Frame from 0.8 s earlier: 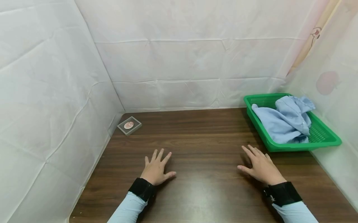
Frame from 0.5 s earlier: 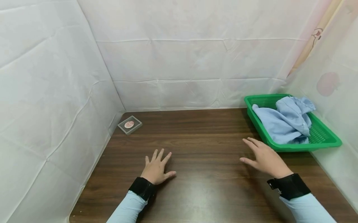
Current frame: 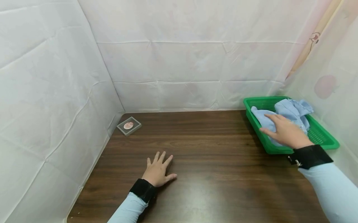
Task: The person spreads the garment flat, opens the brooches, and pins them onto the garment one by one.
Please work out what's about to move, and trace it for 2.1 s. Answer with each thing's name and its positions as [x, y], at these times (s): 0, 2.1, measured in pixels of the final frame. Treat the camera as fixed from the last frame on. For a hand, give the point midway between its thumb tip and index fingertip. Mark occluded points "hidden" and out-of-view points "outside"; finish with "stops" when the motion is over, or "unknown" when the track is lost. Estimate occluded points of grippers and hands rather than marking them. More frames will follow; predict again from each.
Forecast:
light blue button-up shirt: [291, 113] [277, 127]
right hand: [263, 123] [285, 118]

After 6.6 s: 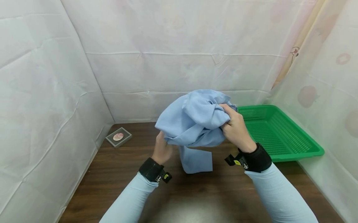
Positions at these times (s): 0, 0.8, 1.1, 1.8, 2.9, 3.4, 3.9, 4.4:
light blue button-up shirt: [196, 123] [193, 138] [192, 143] [193, 162] [188, 167] [188, 167] [188, 167] [191, 167]
left hand: [171, 133] [162, 123] [161, 127] [161, 155] [164, 179] [166, 180] [170, 161] [185, 155]
right hand: [216, 112] [214, 134] [212, 141] [215, 173] [214, 176] [214, 175] [216, 156] [212, 147]

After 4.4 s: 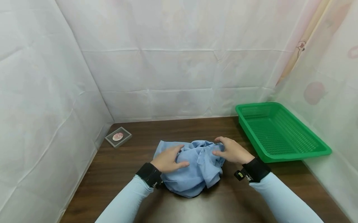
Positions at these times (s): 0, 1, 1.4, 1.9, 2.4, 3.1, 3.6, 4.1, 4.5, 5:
light blue button-up shirt: [193, 168] [190, 167] [190, 167] [186, 161] [186, 164] [190, 166] stops
left hand: [187, 156] [188, 171] [181, 163] [159, 136] [144, 151] [150, 173] [149, 175] [163, 155] [181, 160] [175, 162]
right hand: [214, 147] [212, 160] [216, 152] [221, 141] [237, 154] [230, 163] [227, 165] [223, 152] [207, 151] [197, 161]

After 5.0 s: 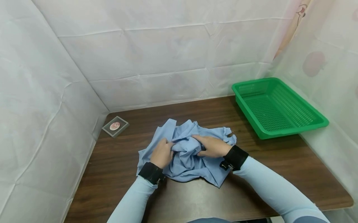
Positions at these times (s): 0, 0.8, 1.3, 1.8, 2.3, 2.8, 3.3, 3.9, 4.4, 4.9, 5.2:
light blue button-up shirt: [188, 152] [188, 145] [187, 136] [186, 134] [188, 136] [192, 135] [191, 136] [190, 133] [189, 129] stops
left hand: [173, 148] [160, 124] [155, 106] [155, 102] [159, 114] [184, 155] [181, 158] [171, 138] [193, 141] [225, 140] [225, 144]
right hand: [194, 146] [200, 121] [206, 114] [200, 118] [200, 128] [206, 156] [204, 164] [202, 150] [208, 130] [222, 116] [218, 120]

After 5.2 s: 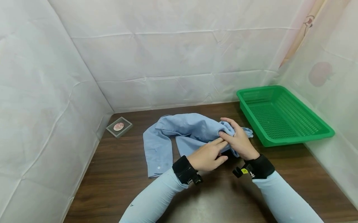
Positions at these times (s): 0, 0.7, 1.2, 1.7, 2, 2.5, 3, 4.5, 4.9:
light blue button-up shirt: [191, 132] [195, 133] [195, 133] [192, 132] [193, 132] [193, 128] [190, 130] [193, 139] [193, 143]
left hand: [228, 148] [173, 132] [163, 129] [158, 126] [155, 124] [153, 117] [150, 105] [150, 131] [161, 155]
right hand: [222, 124] [225, 115] [224, 114] [195, 134] [198, 135] [202, 129] [217, 108] [238, 123] [238, 138]

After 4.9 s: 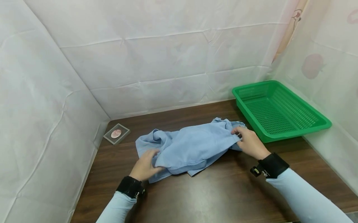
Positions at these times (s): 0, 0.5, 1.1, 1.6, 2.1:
light blue button-up shirt: [191, 146] [191, 146] [191, 142] [192, 137] [194, 133]
left hand: [161, 160] [162, 166] [137, 145] [126, 127] [116, 116]
right hand: [236, 137] [238, 148] [242, 127] [249, 114] [258, 108]

